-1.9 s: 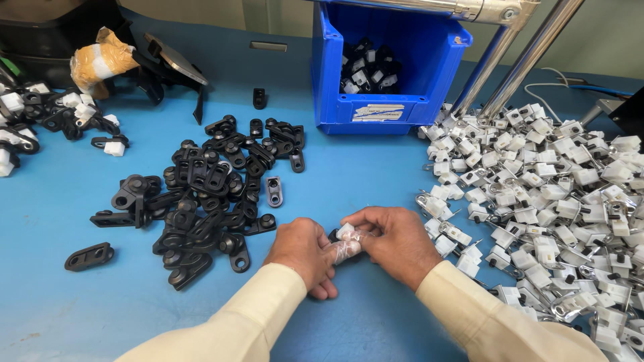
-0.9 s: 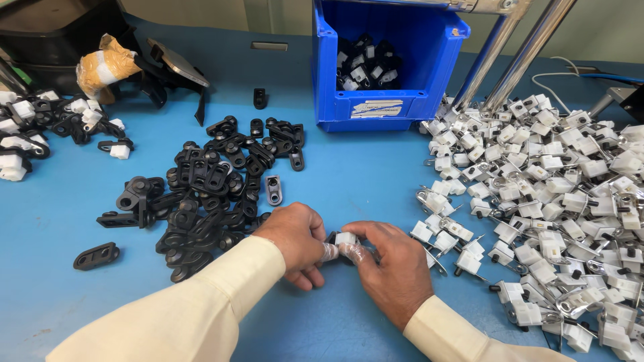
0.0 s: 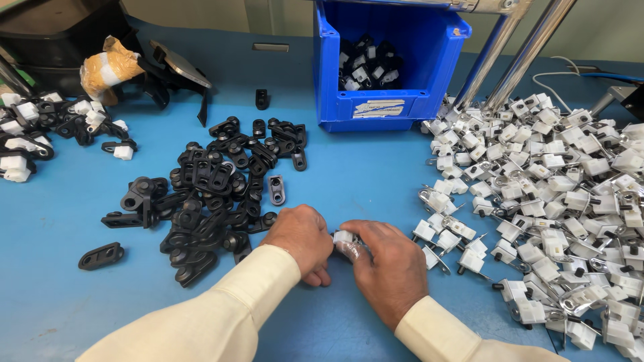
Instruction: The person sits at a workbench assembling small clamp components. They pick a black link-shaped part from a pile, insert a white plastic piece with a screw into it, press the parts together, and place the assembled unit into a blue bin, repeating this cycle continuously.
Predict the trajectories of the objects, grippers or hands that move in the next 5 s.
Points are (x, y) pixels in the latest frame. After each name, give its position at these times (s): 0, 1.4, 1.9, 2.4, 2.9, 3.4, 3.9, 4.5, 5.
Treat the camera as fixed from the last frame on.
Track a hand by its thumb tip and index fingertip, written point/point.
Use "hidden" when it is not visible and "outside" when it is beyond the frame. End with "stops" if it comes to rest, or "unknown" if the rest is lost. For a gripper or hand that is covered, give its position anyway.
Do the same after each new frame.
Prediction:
left hand: (319, 240)/(326, 253) (321, 242)/(330, 247) (346, 248)/(335, 255) (343, 246)/(326, 231) (343, 254)/(337, 215) (339, 250)/(334, 221) (345, 255)/(340, 232) (348, 254)/(342, 230) (347, 255)/(339, 236)
right hand: (352, 246)/(347, 227) (342, 236)/(335, 221) (350, 230)/(339, 213) (348, 230)/(339, 216) (349, 232)/(346, 222) (357, 219)/(348, 233) (353, 233)/(351, 241) (358, 248)/(353, 251) (357, 248)/(355, 252)

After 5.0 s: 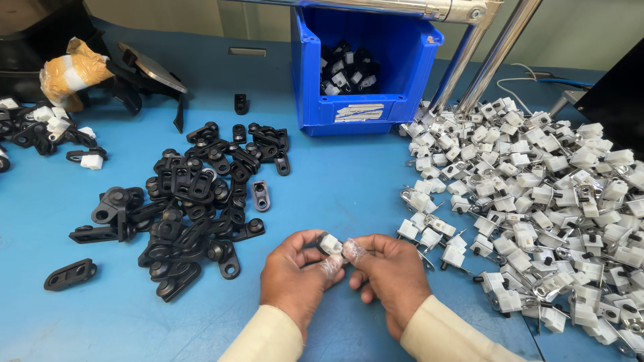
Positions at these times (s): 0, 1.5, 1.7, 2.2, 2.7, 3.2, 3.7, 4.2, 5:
black link part: (327, 244) (343, 252) (344, 263) (343, 262) (338, 256) (333, 253) (352, 265) (360, 108) hidden
white plastic piece with screw: (331, 244) (345, 253) (350, 264) (347, 265) (339, 257) (332, 255) (352, 268) (360, 106) hidden
left hand: (337, 256)/(328, 238) (342, 261)/(344, 268) (354, 273)/(349, 273) (353, 267)/(345, 274) (343, 258)/(339, 270) (332, 253)/(331, 265) (352, 288)/(340, 271) (337, 299)/(332, 301) (246, 199)/(250, 177)
right hand: (347, 249)/(344, 253) (357, 239)/(350, 255) (356, 245)/(353, 257) (349, 240)/(349, 255) (354, 260)/(342, 234) (352, 305)/(338, 272) (367, 254)/(357, 252) (411, 137)/(409, 115) (396, 237)/(393, 210)

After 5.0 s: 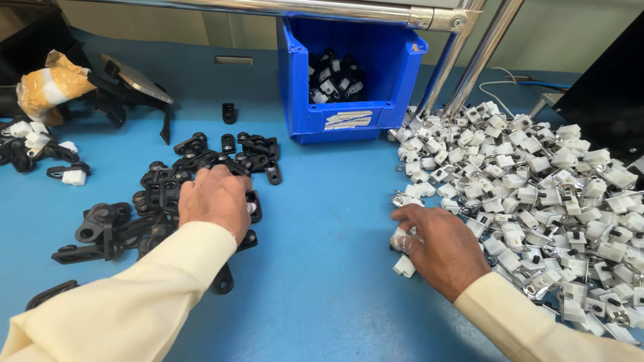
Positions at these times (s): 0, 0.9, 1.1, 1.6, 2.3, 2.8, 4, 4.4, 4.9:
black link part: (253, 205) (329, 278) (337, 285) (336, 282) (335, 277) (335, 277) (334, 274) (334, 272) (330, 270)
white plastic piece with screw: (401, 237) (358, 256) (344, 268) (334, 274) (332, 266) (333, 261) (336, 260) (338, 261) (328, 265)
left hand: (247, 208)/(249, 186) (318, 270)/(308, 267) (326, 273)/(317, 273) (314, 277)/(317, 288) (329, 273)/(317, 282) (334, 274)/(322, 295) (320, 276)/(320, 269) (336, 278)/(328, 252) (334, 277)/(324, 252)
right hand: (398, 240)/(393, 214) (356, 262)/(360, 244) (344, 271)/(348, 250) (338, 283)/(336, 261) (343, 270)/(329, 245) (336, 264)/(328, 250) (344, 267)/(331, 240) (342, 265)/(339, 247) (346, 244)/(343, 263)

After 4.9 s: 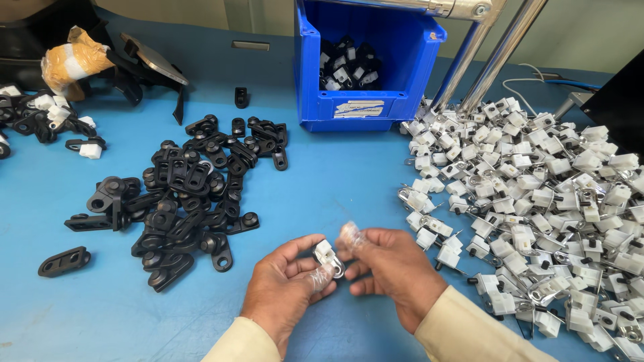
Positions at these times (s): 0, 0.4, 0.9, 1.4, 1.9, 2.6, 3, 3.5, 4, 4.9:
black link part: (327, 259) (333, 265) (328, 255) (326, 259) (329, 259) (322, 258) (320, 258) (315, 253) (333, 261) (335, 249)
white plastic piece with screw: (325, 254) (331, 264) (323, 257) (324, 259) (330, 260) (327, 255) (324, 254) (320, 252) (332, 270) (335, 252)
left hand: (330, 266)/(323, 241) (336, 279)/(334, 249) (332, 269)/(325, 247) (336, 267)/(324, 253) (340, 270)/(330, 253) (332, 267)/(321, 253) (331, 263)/(318, 250) (328, 258)/(314, 252) (339, 271)/(334, 260) (334, 253)/(337, 261)
right hand: (345, 234)/(340, 253) (340, 261)/(344, 265) (349, 276)/(347, 259) (355, 248)/(342, 267) (349, 255)/(344, 263) (345, 250)/(338, 261) (342, 251)/(335, 261) (344, 249)/(335, 260) (352, 253)/(349, 256) (359, 241)/(346, 259)

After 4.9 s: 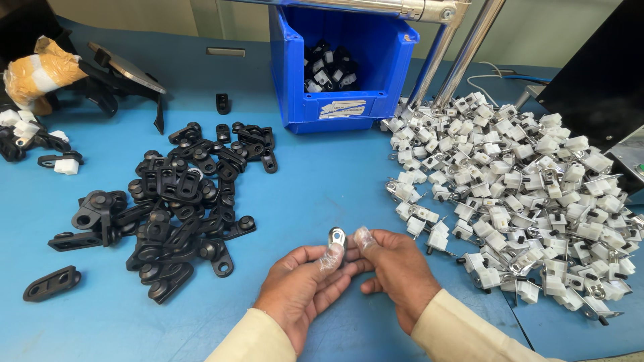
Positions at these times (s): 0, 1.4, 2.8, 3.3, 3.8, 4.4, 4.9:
black link part: (336, 241) (338, 247) (345, 252) (347, 218) hidden hidden hidden
white plastic piece with screw: (336, 244) (338, 250) (346, 255) (348, 216) hidden hidden hidden
black link part: (240, 226) (240, 226) (240, 226) (240, 226) (270, 228) (304, 231) (316, 257)
white plastic piece with screw: (406, 250) (406, 250) (406, 250) (406, 250) (401, 250) (370, 269) (384, 253)
left hand: (336, 245)/(338, 253) (339, 246)/(337, 261) (352, 269)/(334, 246) (313, 272)/(308, 250) (245, 224)/(252, 208) (297, 224)/(306, 215) (308, 250)/(307, 236)
right hand: (357, 233)/(346, 250) (355, 274)/(348, 238) (361, 245)/(352, 238) (360, 204)/(349, 195) (396, 246)/(394, 227) (365, 278)/(358, 255) (385, 262)/(380, 235)

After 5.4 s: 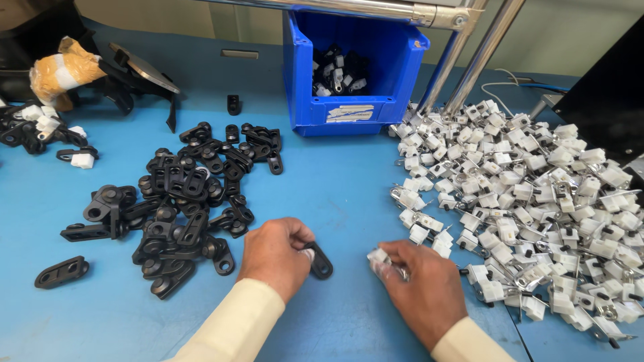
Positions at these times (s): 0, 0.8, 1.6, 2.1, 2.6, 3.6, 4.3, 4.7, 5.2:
black link part: (318, 260) (338, 258) (340, 258) (342, 255) (340, 260) (336, 258) (333, 252) (331, 255) (339, 257)
white plastic piece with screw: (378, 257) (352, 259) (345, 254) (348, 246) (345, 246) (342, 244) (340, 243) (341, 248) (340, 256)
left hand: (310, 254)/(309, 240) (327, 268)/(325, 275) (342, 261)/(326, 268) (359, 259)/(333, 279) (327, 254)/(333, 268) (322, 251)/(326, 260) (337, 259)/(335, 236) (346, 271)/(333, 237) (345, 268)/(337, 238)
right hand: (378, 265)/(382, 245) (355, 270)/(354, 249) (355, 265)/(341, 239) (353, 248)/(342, 235) (344, 247)/(336, 234) (348, 249)/(332, 229) (346, 249)/(335, 232) (336, 246)/(337, 246) (344, 247)/(346, 258)

